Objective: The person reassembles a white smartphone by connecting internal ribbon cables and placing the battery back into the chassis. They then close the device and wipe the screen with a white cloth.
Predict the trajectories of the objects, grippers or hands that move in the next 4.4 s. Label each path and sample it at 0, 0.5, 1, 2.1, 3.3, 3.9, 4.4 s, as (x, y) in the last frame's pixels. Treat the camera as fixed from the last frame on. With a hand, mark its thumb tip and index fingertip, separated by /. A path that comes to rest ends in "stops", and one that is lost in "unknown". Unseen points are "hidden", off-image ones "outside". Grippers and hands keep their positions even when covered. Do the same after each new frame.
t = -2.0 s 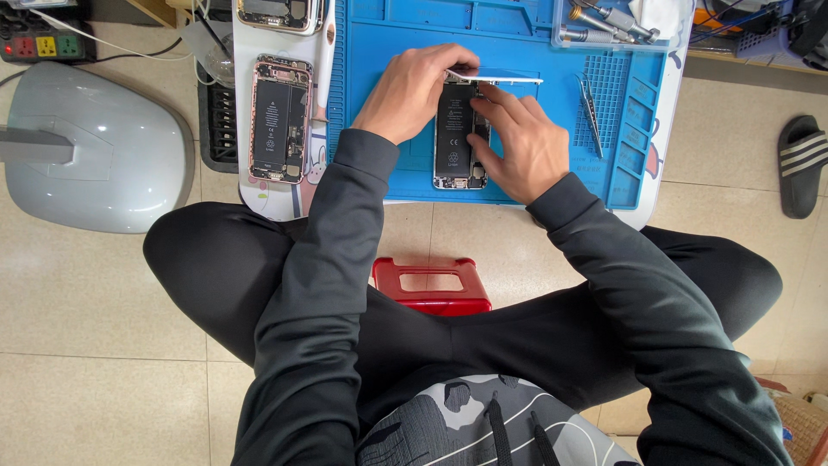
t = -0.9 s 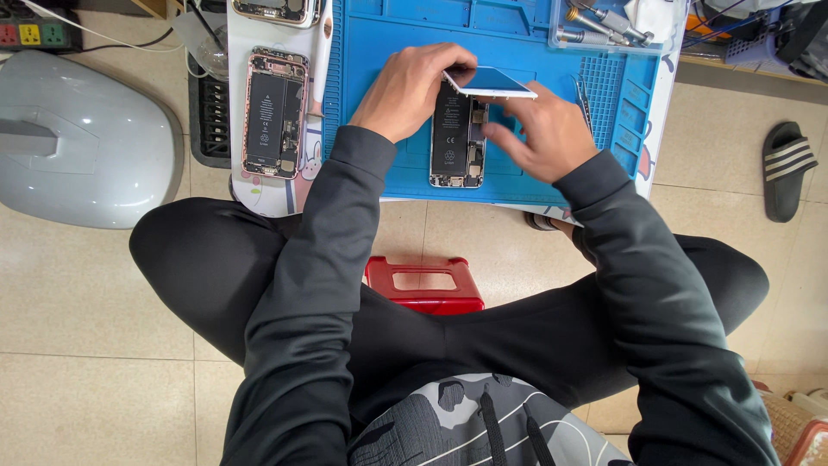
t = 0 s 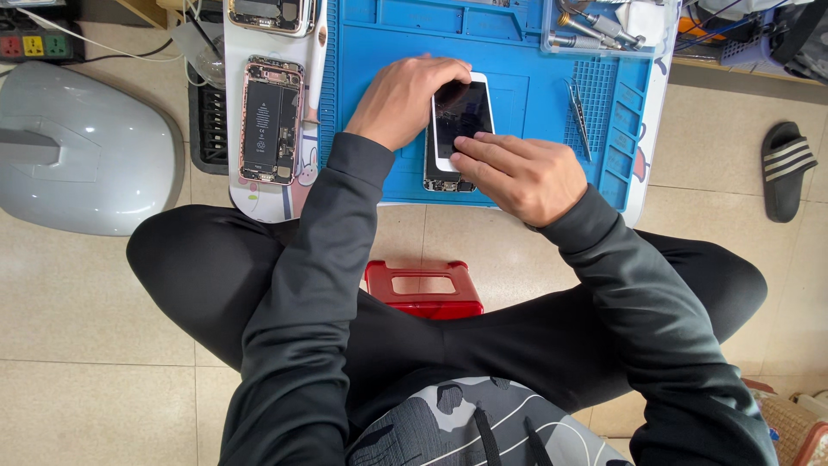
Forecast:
white smartphone: (461, 127) (456, 130) (457, 130) (492, 102) (521, 139) (549, 137) (510, 138)
left hand: (425, 87)/(463, 83) (443, 89)/(451, 78) (447, 106)/(450, 83) (450, 102)/(467, 75) (502, 133)/(507, 128) (515, 134)/(520, 127) (512, 135)/(520, 126)
right hand: (463, 176)/(454, 158) (451, 187)/(447, 178) (457, 183)/(447, 177) (523, 136)/(505, 123) (515, 140)/(519, 131) (537, 141)/(548, 123) (524, 133)/(520, 130)

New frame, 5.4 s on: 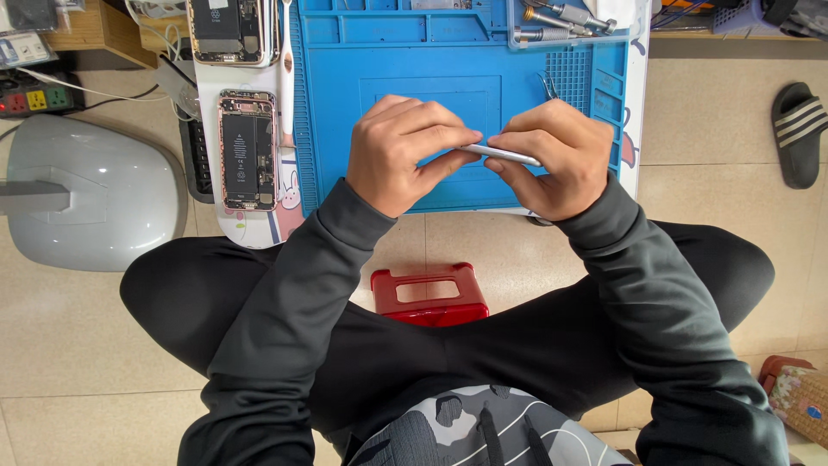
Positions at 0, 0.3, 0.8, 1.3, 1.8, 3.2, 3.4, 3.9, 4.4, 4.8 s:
white smartphone: (486, 150) (483, 146) (486, 109) (489, 118) (493, 125) (445, 132) stops
white cloth: (615, 12) (615, 12) (615, 12) (615, 12) (615, 12) outside (554, 70) (493, 113) (472, 132) (489, 124)
left hand: (478, 149)/(477, 139) (475, 147)/(473, 143) (463, 121)/(462, 104) (474, 136)/(476, 125) (503, 184)/(474, 85) (437, 167)/(425, 102) (413, 173)/(408, 119) (420, 169)/(427, 127) (442, 161)/(442, 108) (441, 165)/(444, 107)
right hand: (491, 147)/(490, 143) (486, 146)/(492, 145) (519, 104)/(524, 91) (475, 143)/(509, 65) (514, 168)/(520, 42) outside (570, 63)/(551, 74) (501, 126)/(493, 115) (459, 175)/(467, 134) (462, 165)/(471, 126)

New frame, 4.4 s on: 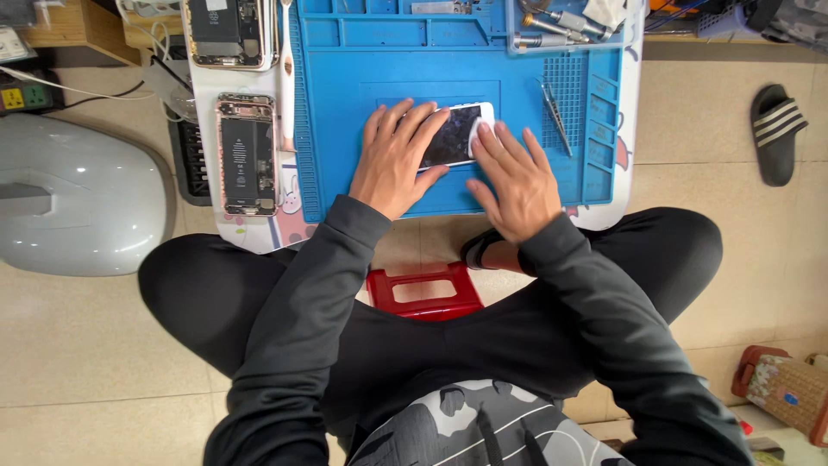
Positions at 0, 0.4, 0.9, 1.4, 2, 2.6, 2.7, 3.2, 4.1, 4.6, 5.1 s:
white cloth: (477, 137) (494, 129) (480, 150) (483, 120) (475, 121) (475, 113) (455, 124) (421, 140) (439, 107) (428, 101) (466, 103)
left hand: (447, 166)/(448, 114) (445, 170)/(450, 113) (445, 169)/(449, 112) (448, 164)/(448, 115) (447, 165)/(446, 109) (413, 174)/(393, 108) (411, 172)/(383, 113) (398, 178)/(382, 116) (390, 178)/(377, 110) (395, 178)/(379, 111) (392, 178)/(380, 117)
right hand: (466, 180)/(473, 140) (469, 170)/(476, 131) (467, 188)/(474, 146) (464, 165)/(474, 126) (458, 163)/(466, 124) (442, 161)/(462, 115) (422, 179)/(439, 130) (401, 185)/(416, 137) (403, 158)/(423, 109) (393, 163)/(409, 107) (425, 151)/(442, 100)

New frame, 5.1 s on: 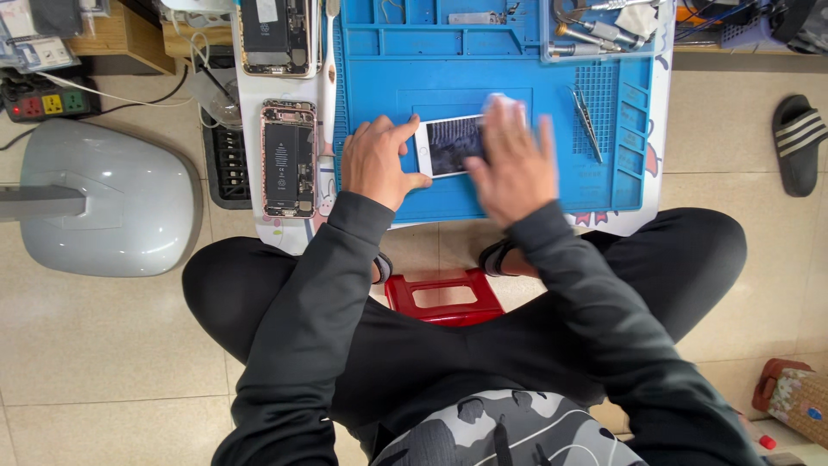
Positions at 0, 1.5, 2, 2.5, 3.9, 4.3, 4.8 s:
white cloth: (503, 110) (513, 123) (516, 120) (446, 118) (429, 139) (430, 149) (418, 136)
right hand: (460, 156)/(478, 107) (477, 169)/(499, 125) (481, 168)/(503, 126) (419, 178)/(437, 123) (407, 192)/(418, 147) (413, 199)/(420, 152) (394, 203)/(407, 140)

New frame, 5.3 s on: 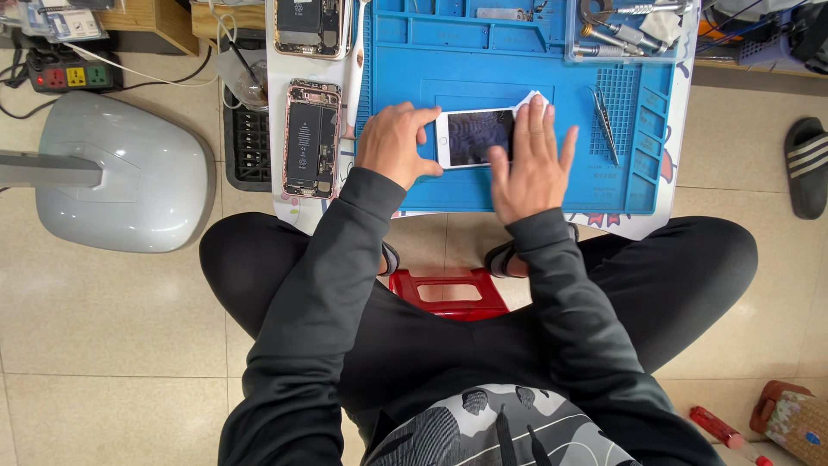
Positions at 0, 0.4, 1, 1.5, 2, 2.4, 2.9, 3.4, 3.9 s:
white cloth: (532, 106) (527, 106) (535, 104) (544, 114) (486, 143) (464, 150) (522, 143) (477, 148) (467, 152)
right hand: (485, 148)/(515, 104) (487, 146)/(514, 106) (489, 146)/(523, 101) (494, 159)/(528, 114) (451, 196)/(478, 145) (424, 208)/(455, 154) (479, 187)/(507, 144) (448, 196)/(464, 150) (445, 201)/(455, 155)

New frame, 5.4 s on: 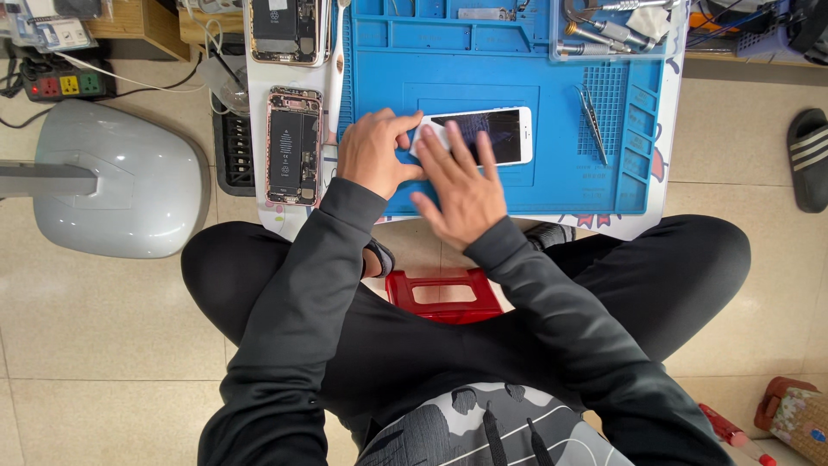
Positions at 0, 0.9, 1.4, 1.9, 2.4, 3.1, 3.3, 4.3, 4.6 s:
white cloth: (428, 136) (469, 150) (458, 148) (456, 139) (442, 129) (512, 143) (450, 152) (435, 121) (518, 140)
right hand: (413, 191)/(424, 140) (440, 200)/(459, 152) (430, 197)/(447, 151) (435, 186)/(452, 139) (421, 179)/(437, 132) (472, 191)/(493, 148) (418, 202)/(439, 153) (406, 187)/(429, 128) (470, 191)/(500, 145)

